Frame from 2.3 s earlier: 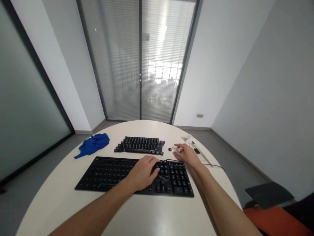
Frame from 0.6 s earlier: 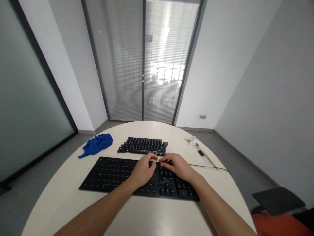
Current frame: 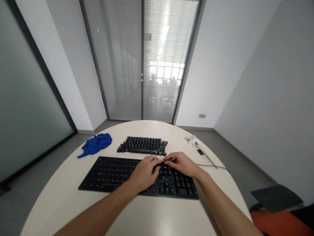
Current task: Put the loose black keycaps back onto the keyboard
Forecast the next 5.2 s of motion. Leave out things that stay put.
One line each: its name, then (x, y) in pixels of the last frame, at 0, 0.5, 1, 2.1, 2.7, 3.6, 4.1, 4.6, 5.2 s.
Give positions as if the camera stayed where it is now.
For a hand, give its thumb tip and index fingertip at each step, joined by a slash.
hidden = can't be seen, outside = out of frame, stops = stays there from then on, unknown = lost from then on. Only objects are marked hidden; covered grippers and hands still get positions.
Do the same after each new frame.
black full-size keyboard: (139, 176) (139, 176) (141, 176) (172, 179) (171, 179) (170, 175) stops
small black keycap: (164, 153) (164, 153) (164, 153) (164, 153) (164, 153) (164, 153) (165, 153) (166, 153) (179, 180)
bunch of brushes and cleaning tools: (201, 151) (201, 151) (201, 151) (201, 151) (199, 145) (190, 144) stops
left hand: (158, 166)/(163, 163) (162, 169)/(163, 164) (153, 158)/(157, 162) (142, 168)/(143, 162) (136, 196)/(147, 163) (137, 193)/(147, 162) (138, 191)/(146, 161) unknown
right hand: (165, 162)/(163, 162) (165, 164)/(161, 163) (159, 181)/(156, 162) (174, 159)/(173, 156) (187, 151)/(186, 149) (192, 147)/(192, 145) (167, 154)/(165, 152) (169, 153)/(169, 153) (185, 184)/(179, 182)

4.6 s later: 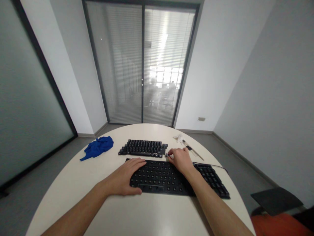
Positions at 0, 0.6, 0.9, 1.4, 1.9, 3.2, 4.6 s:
small black keycap: (167, 155) (180, 182) (180, 183) (179, 186) stops
right hand: (169, 156)/(170, 156) (186, 185)/(179, 184) (184, 187)/(181, 187) (184, 190)/(180, 187) (184, 190)/(180, 188) (175, 178)/(176, 179) (166, 158)/(163, 160)

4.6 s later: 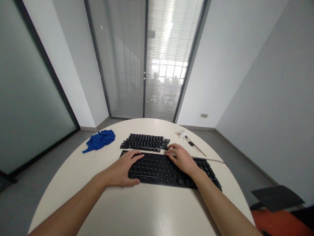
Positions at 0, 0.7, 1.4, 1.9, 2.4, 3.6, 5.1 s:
small black keycap: (166, 152) (174, 178) (174, 180) (174, 180) (174, 181) (174, 181) hidden
small black keycap: (158, 150) (158, 150) (158, 150) (158, 150) (158, 150) (159, 150) (169, 178)
right hand: (168, 153)/(165, 155) (177, 185)/(172, 180) (178, 189)/(173, 180) (177, 184)/(173, 180) (176, 184)/(173, 181) (162, 151)/(161, 150) (174, 182)/(172, 182)

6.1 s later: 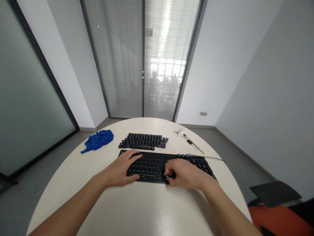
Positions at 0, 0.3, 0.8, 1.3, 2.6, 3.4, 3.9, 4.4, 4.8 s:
small black keycap: (153, 148) (153, 148) (153, 148) (153, 148) (160, 164) (159, 175) (159, 177) stops
right hand: (172, 180)/(171, 180) (172, 180)/(171, 182) (172, 180)/(168, 181) (167, 175)/(165, 177) (160, 166)/(158, 164) (161, 178)/(158, 176) (162, 180)/(157, 176) (162, 180)/(159, 180) (163, 179)/(159, 180)

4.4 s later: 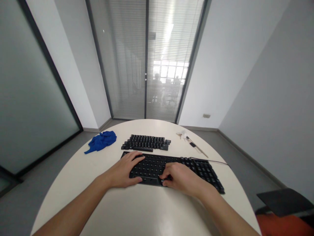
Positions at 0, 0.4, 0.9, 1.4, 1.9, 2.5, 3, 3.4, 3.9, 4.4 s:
long black spacebar keycap: (144, 149) (144, 149) (144, 149) (142, 149) (147, 151) (147, 175) (146, 177) (145, 179) stops
left hand: (139, 179)/(146, 158) (139, 179)/(146, 158) (139, 176)/(145, 157) (137, 172)/(144, 157) (138, 160)/(142, 150) (140, 176)/(144, 174) (139, 179)/(143, 175) (139, 181)/(143, 177) (136, 178)/(143, 179) (137, 179)/(141, 181)
right hand: (165, 183)/(162, 184) (165, 182)/(161, 183) (156, 159)/(156, 160) (151, 152)/(150, 150) (156, 155)/(155, 153) (157, 175)/(154, 175) (154, 178)/(153, 177) (154, 180)/(154, 179) (155, 181)/(153, 178) (156, 182)/(154, 182)

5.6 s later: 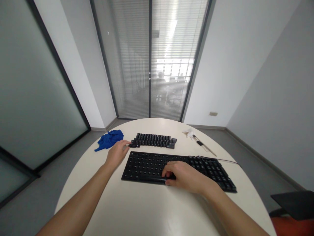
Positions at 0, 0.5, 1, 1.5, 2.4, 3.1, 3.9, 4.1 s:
small black keycap: (130, 146) (128, 147) (132, 165) (129, 168) (129, 171) stops
left hand: (128, 147)/(131, 144) (129, 148)/(130, 147) (134, 169)/(136, 168) (130, 172)/(132, 171) (129, 173)/(132, 172) (131, 174)/(132, 173) stops

